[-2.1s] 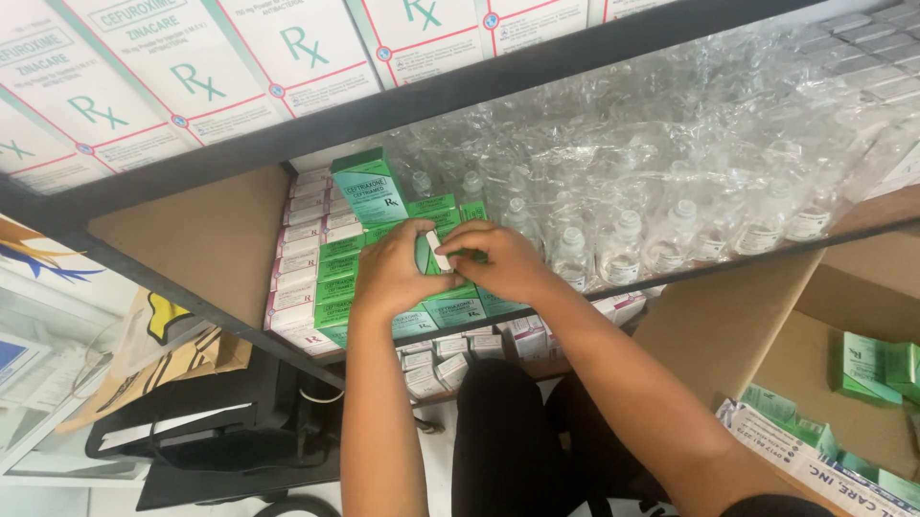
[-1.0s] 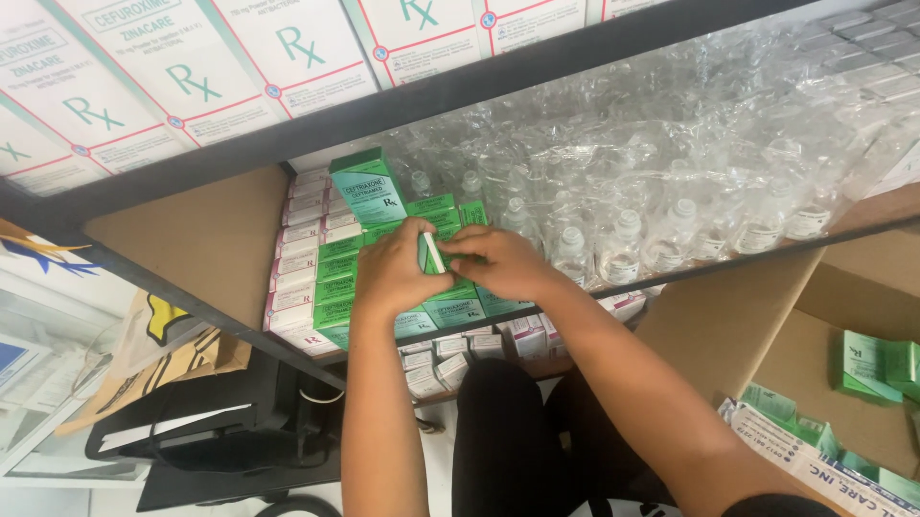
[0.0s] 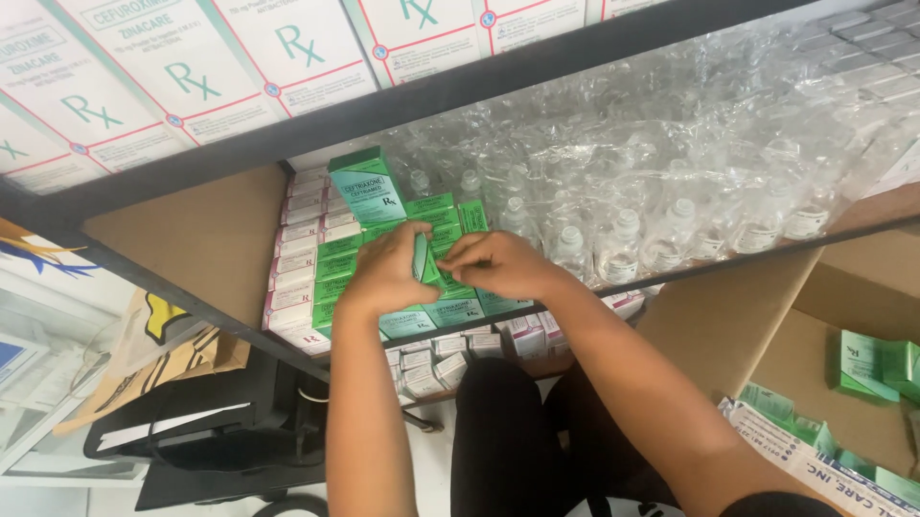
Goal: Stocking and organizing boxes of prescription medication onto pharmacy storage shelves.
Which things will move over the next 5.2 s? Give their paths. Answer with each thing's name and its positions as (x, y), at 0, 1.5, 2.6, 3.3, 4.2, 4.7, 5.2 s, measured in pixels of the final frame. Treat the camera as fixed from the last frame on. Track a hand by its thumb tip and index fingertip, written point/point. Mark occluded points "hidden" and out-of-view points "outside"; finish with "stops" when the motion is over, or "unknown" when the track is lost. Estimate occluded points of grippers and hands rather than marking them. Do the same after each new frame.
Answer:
green ceftriaxone box: (425, 258) (309, 203) (350, 253) stops
green ceftriaxone box: hidden hidden hidden (574, 282) (570, 254) (555, 281) (537, 319)
left hand: (432, 294)/(421, 227) (323, 225)/(292, 198) (488, 284)/(488, 269) (539, 284)/(545, 267) (543, 297)/(534, 259) (588, 333)/(492, 254) (588, 372)/(511, 315)
right hand: (459, 278)/(443, 270) (359, 216)/(356, 192) (508, 299)/(494, 273) (594, 263)/(584, 224) (565, 251)/(547, 226) (594, 287)/(566, 255) (576, 358)/(562, 281)

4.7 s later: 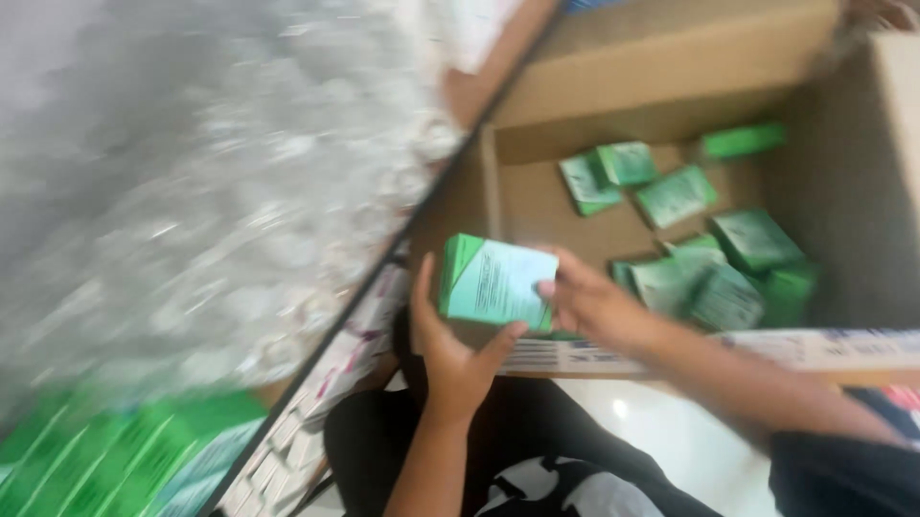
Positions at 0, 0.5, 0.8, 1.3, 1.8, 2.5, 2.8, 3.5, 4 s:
green ceftriaxone box: (497, 281) (482, 317) (452, 280) (444, 261) (440, 262) (454, 263) (455, 267) (432, 296) (415, 284)
left hand: (532, 328)/(442, 258) (534, 364)/(467, 314) (483, 290)/(407, 268) (500, 269)/(401, 247) (511, 271)/(413, 247) (511, 270)/(417, 248) (502, 273)/(406, 248) (430, 336)/(419, 250) (423, 328)/(375, 265)
right hand: (544, 285)/(521, 255) (523, 352)/(509, 281) (481, 304)/(463, 250) (460, 252)/(468, 241) (480, 259)/(479, 252) (455, 228)/(438, 216) (457, 251)/(462, 240) (465, 279)/(463, 289) (460, 271)/(466, 282)

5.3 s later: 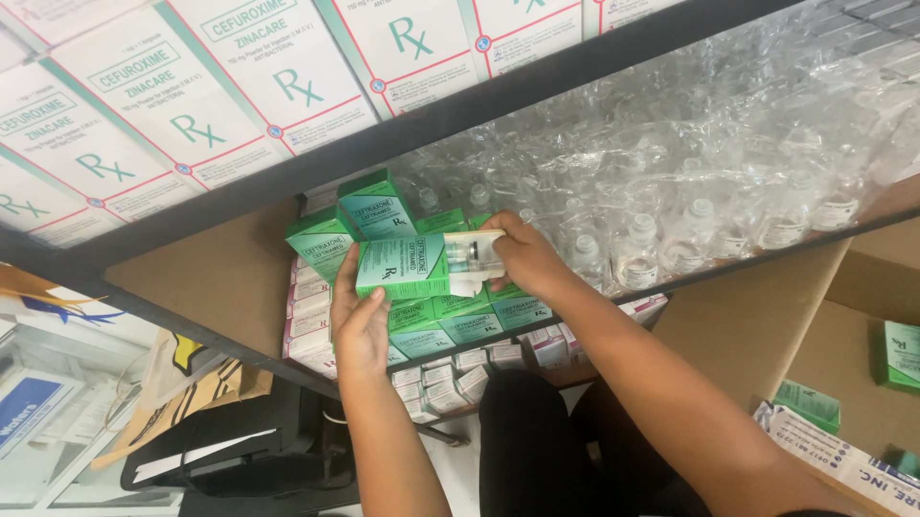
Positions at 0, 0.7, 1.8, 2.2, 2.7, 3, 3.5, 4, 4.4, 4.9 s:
green ceftriaxone box: (402, 267) (366, 272) (395, 290) (387, 291) stops
white plastic vial tray: (473, 256) (466, 260) (471, 294) (481, 308) (472, 293) (465, 255) (472, 244) stops
glass vial with dark cap: (460, 251) (456, 255) (461, 303) (471, 314) (462, 302) (455, 264) (464, 256) (469, 254) stops
glass ampoule with green label: (466, 267) (462, 271) (484, 309) (494, 316) (488, 300) (479, 259) (485, 255) (491, 250) (484, 238) hidden
left hand: (381, 291)/(359, 244) (365, 285)/(303, 235) (408, 327)/(358, 284) (485, 306)/(448, 273) (486, 302)/(452, 276) (482, 268)/(448, 241) (445, 234)/(459, 220) (445, 233)/(458, 221) (444, 229)/(460, 221) (452, 228)/(463, 228)
right hand: (498, 243)/(480, 236) (498, 241)/(481, 237) (470, 255)/(472, 267) (465, 270)/(467, 280) (474, 264)/(466, 262) (491, 239)/(486, 202) (475, 251)/(462, 224) (481, 261)/(467, 244) (483, 272)/(477, 257) (483, 269)/(478, 253)

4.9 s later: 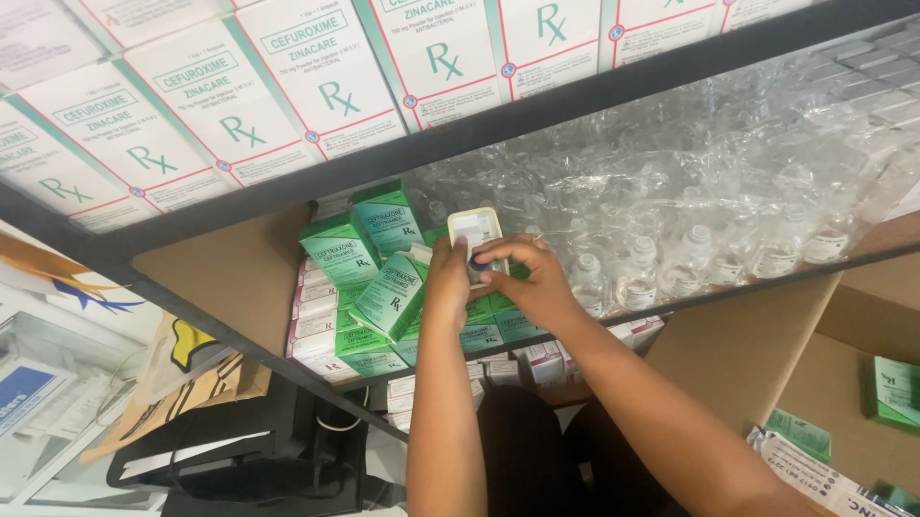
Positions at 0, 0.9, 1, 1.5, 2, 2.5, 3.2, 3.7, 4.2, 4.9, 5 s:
glass vial with dark cap: (479, 264) (503, 265) stops
left hand: (456, 238)/(466, 239) (477, 266)/(452, 211) (478, 272)/(470, 220) (499, 296)/(492, 238) (499, 294)/(490, 230) (499, 298)/(493, 231) (501, 301)/(494, 233) stops
right hand: (484, 278)/(481, 263) (512, 250)/(494, 234) (512, 249)/(495, 232) (508, 249)/(496, 236) (511, 247)/(495, 234) (503, 251)/(498, 239) (497, 254)/(501, 247) (503, 249)/(503, 243) (502, 250)/(507, 242) (509, 248)/(503, 239) (510, 249)/(504, 240)

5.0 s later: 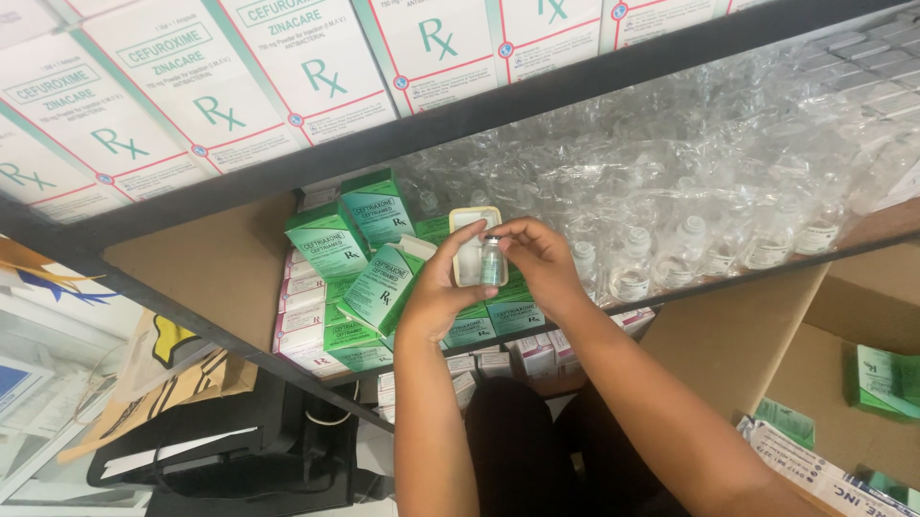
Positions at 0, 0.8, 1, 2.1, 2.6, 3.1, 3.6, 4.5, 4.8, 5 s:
white plastic vial tray: (476, 247) (480, 247) (481, 248) (466, 242) (465, 242) (452, 236) (459, 238) stops
glass vial with dark cap: (492, 261) (470, 235) (472, 239) (463, 249) stops
glass ampoule with green label: hidden (496, 261) (496, 263) hidden (478, 251) (481, 243) (495, 254) stops
left hand: (496, 300)/(484, 225) (493, 282)/(455, 205) (491, 278)/(446, 204) (468, 253)/(453, 219) (467, 253)/(439, 204) (468, 272)/(455, 222) (488, 286)/(463, 218) (493, 289)/(463, 217) stops
right hand: (502, 243)/(495, 233) (474, 219)/(474, 214) (472, 222)/(472, 215) (473, 230)/(475, 221) (477, 227)/(467, 205) (483, 220)/(478, 197) (488, 230)/(489, 216) (495, 221)/(482, 208) stops

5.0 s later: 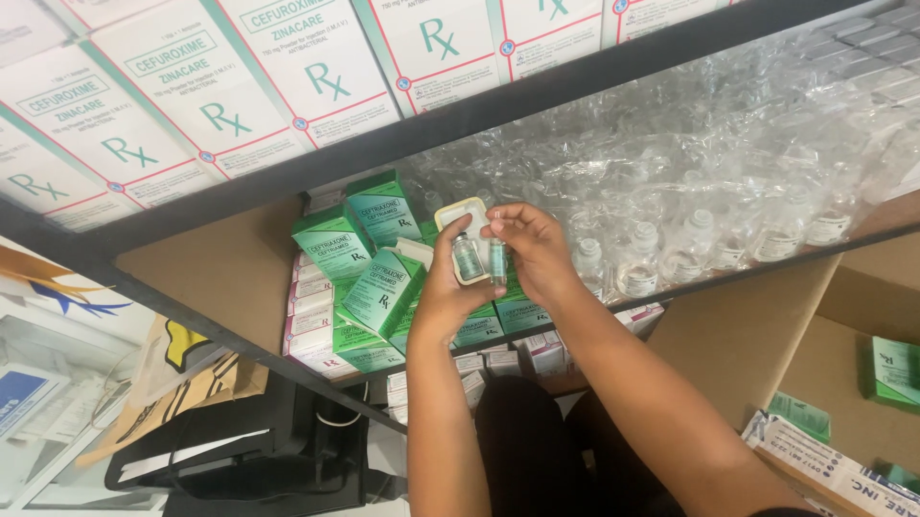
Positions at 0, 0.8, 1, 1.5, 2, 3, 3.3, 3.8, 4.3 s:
glass ampoule with green label: (497, 256) (502, 263) (503, 263) (505, 264) (499, 256) (483, 228) (482, 235) (479, 249) (489, 257)
left hand: (503, 293)/(471, 217) (504, 298)/(474, 220) (504, 299)/(474, 220) (508, 300)/(475, 220) (506, 296)/(473, 219) (498, 268)/(470, 215) (494, 266)/(468, 216) (490, 264)/(452, 213) (492, 269)/(436, 216)
right hand: (496, 224)/(492, 215) (497, 227)/(507, 224) (499, 227)/(510, 224) (496, 226)/(512, 223) (501, 220)/(496, 216) (474, 194)/(479, 188) (470, 205)/(476, 196) (466, 222)/(466, 209) (484, 238)/(482, 214)

